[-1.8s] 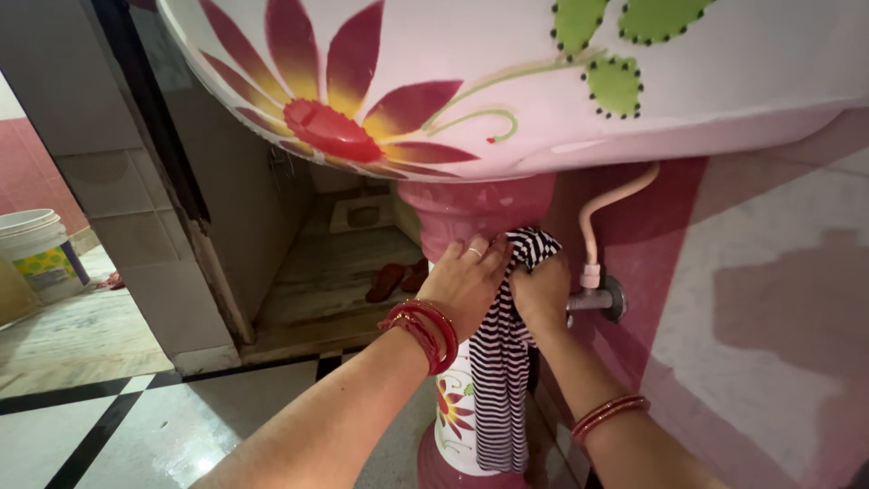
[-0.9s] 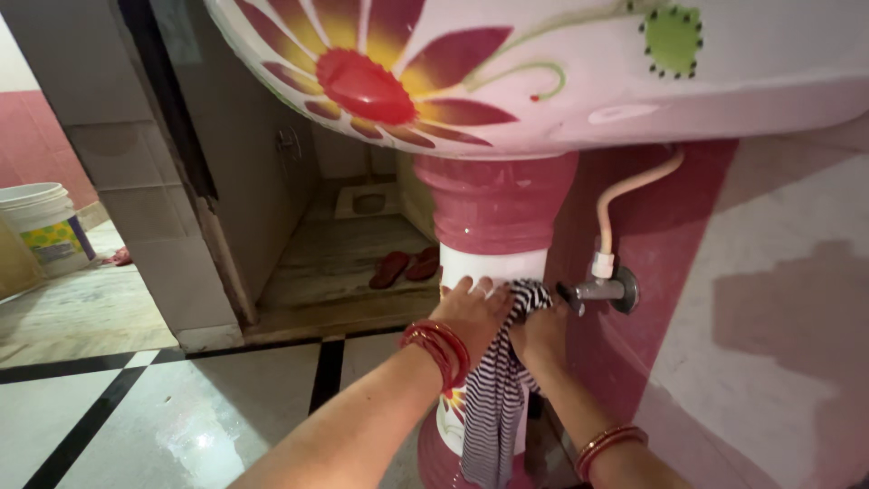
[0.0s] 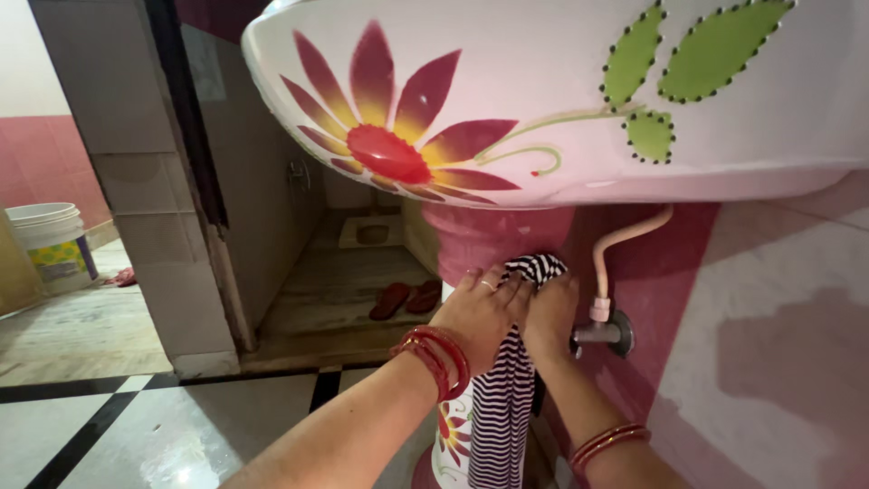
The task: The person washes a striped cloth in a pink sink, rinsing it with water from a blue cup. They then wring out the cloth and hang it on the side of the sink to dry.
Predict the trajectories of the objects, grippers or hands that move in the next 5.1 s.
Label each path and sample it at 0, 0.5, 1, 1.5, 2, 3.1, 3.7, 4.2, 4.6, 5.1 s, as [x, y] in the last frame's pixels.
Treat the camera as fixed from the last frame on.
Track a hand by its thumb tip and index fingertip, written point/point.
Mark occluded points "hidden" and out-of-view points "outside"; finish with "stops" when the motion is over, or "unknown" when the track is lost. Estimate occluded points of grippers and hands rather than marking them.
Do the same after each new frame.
black and white striped cloth: [506, 374] [495, 396] [506, 410] [509, 348] [471, 365] [479, 375] [476, 306] [513, 241] [646, 210] [516, 235]
left hand: [490, 340]/[524, 279] [481, 372]/[522, 319] [474, 420]/[514, 357] [485, 341]/[507, 274] [451, 336]/[461, 306] [498, 333]/[510, 285] [497, 123]/outside outside outside outside
right hand: [533, 285]/[553, 277] [535, 326]/[538, 322] [519, 354]/[536, 341] [516, 271]/[545, 238] [471, 300]/[473, 252] [500, 293]/[500, 229] [505, 99]/outside outside outside [606, 3]/outside

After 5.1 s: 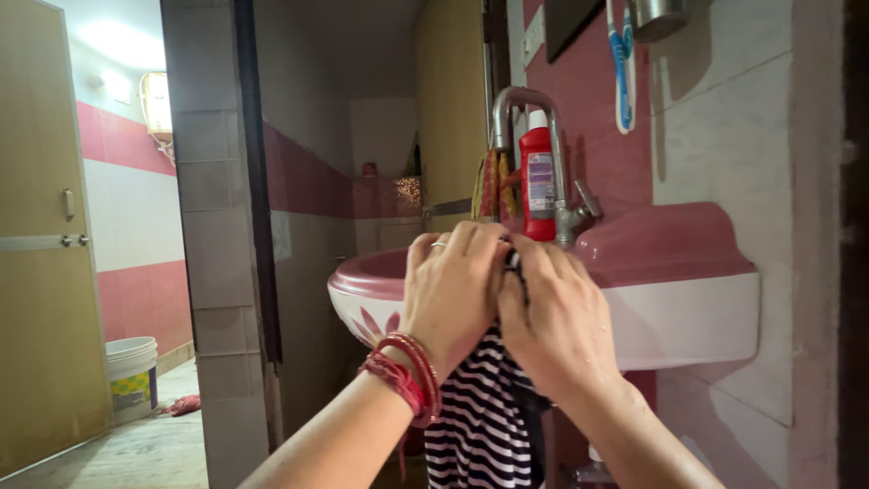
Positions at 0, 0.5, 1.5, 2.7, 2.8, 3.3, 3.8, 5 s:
black and white striped cloth: [486, 387] [391, 393] [561, 364] [641, 391] [641, 397] [609, 392] [567, 390] [455, 369]
left hand: [498, 254]/[501, 233] [358, 262]/[360, 266] [571, 252]/[563, 243] [717, 254]/[714, 210] [709, 258]/[705, 220] [639, 291]/[662, 222] [571, 297]/[589, 232] [437, 281]/[446, 230]
right hand: [515, 279]/[520, 237] [364, 285]/[368, 267] [592, 273]/[587, 236] [724, 271]/[719, 235] [722, 271]/[718, 231] [653, 292]/[684, 234] [586, 302]/[622, 240] [462, 298]/[466, 236]

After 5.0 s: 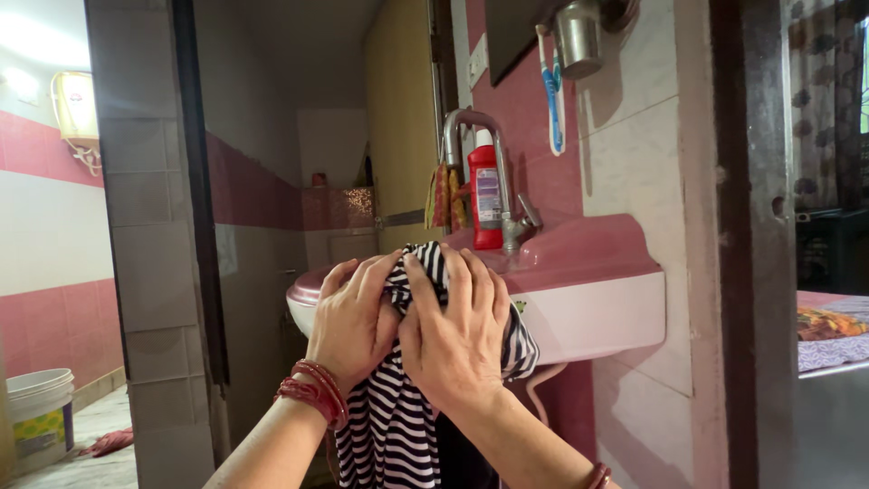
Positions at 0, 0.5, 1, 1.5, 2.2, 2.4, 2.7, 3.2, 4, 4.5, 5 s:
black and white striped cloth: [405, 380] [354, 394] [402, 370] [483, 355] [456, 353] [446, 354] [388, 362] [343, 369] [325, 378] [384, 369] [356, 378]
left hand: [387, 299]/[393, 251] [326, 289]/[327, 262] [386, 279]/[385, 247] [480, 269]/[469, 251] [434, 257]/[428, 263] [419, 258]/[415, 264] [374, 254]/[379, 251] [292, 258]/[302, 254] [264, 261]/[265, 263] [299, 247]/[316, 255] [260, 262]/[289, 271]
right hand: [410, 314]/[412, 257] [323, 306]/[334, 262] [415, 287]/[408, 248] [498, 278]/[494, 238] [451, 269]/[456, 242] [435, 277]/[446, 242] [373, 323]/[392, 244] [326, 328]/[321, 267] [316, 325]/[290, 279] [386, 372]/[342, 303] [340, 370]/[301, 296]

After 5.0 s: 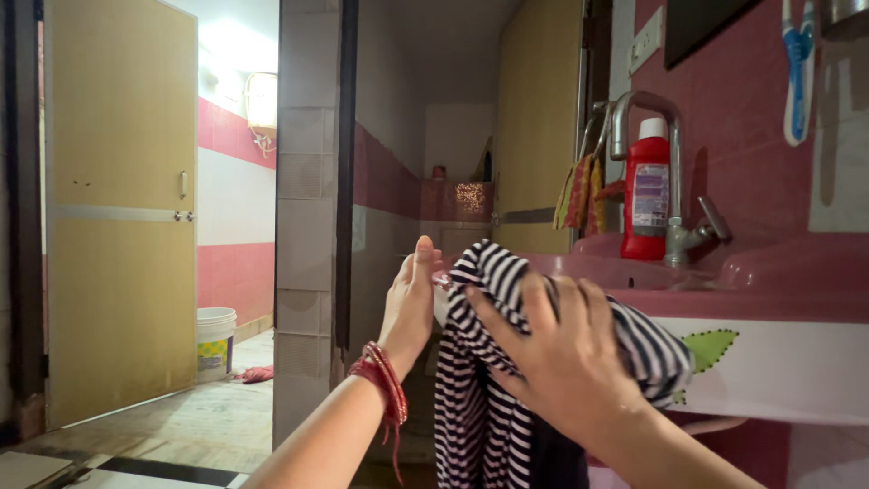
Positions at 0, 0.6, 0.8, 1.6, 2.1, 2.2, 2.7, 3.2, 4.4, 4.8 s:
black and white striped cloth: [516, 380] [446, 358] [438, 357] [482, 396] [485, 398] [468, 383] [432, 363] [475, 389] [481, 375] [477, 375]
left hand: [421, 241]/[439, 254] [398, 261]/[409, 261] [398, 272]/[416, 266] [386, 300]/[425, 339] [378, 280]/[418, 317] [376, 276]/[414, 312] [383, 288]/[397, 315] [389, 299]/[407, 329] [391, 255]/[408, 266] [404, 254]/[420, 264]
right hand: [494, 366]/[469, 283] [435, 305]/[427, 260] [434, 299]/[431, 263] [464, 361]/[453, 333] [479, 371]/[469, 337] [463, 352]/[460, 322] [430, 313]/[431, 278] [480, 356]/[463, 332] [471, 355]/[447, 291] [462, 346]/[442, 290]

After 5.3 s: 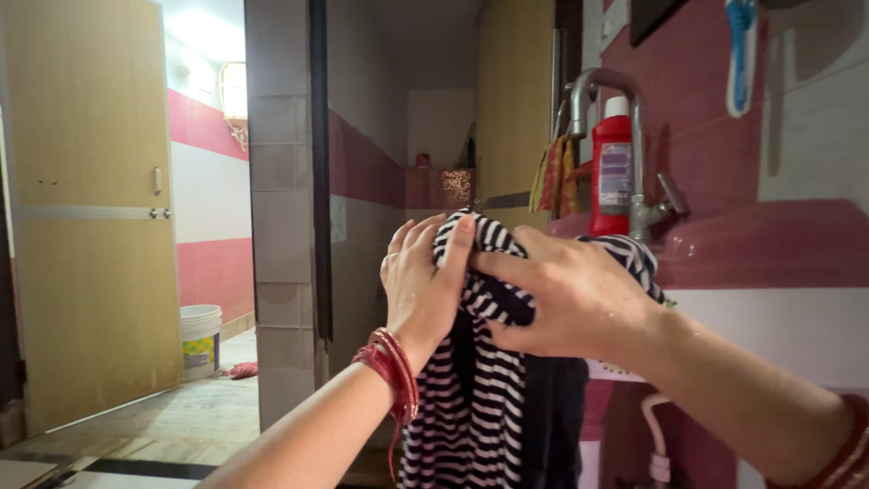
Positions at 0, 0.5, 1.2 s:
black and white striped cloth: [500, 346] [601, 359] [571, 337]
left hand: [464, 227]/[444, 220] [592, 222]/[537, 211] [525, 231]/[511, 218]
right hand: [499, 330]/[472, 257] [613, 333]/[597, 252] [554, 274]/[564, 239]

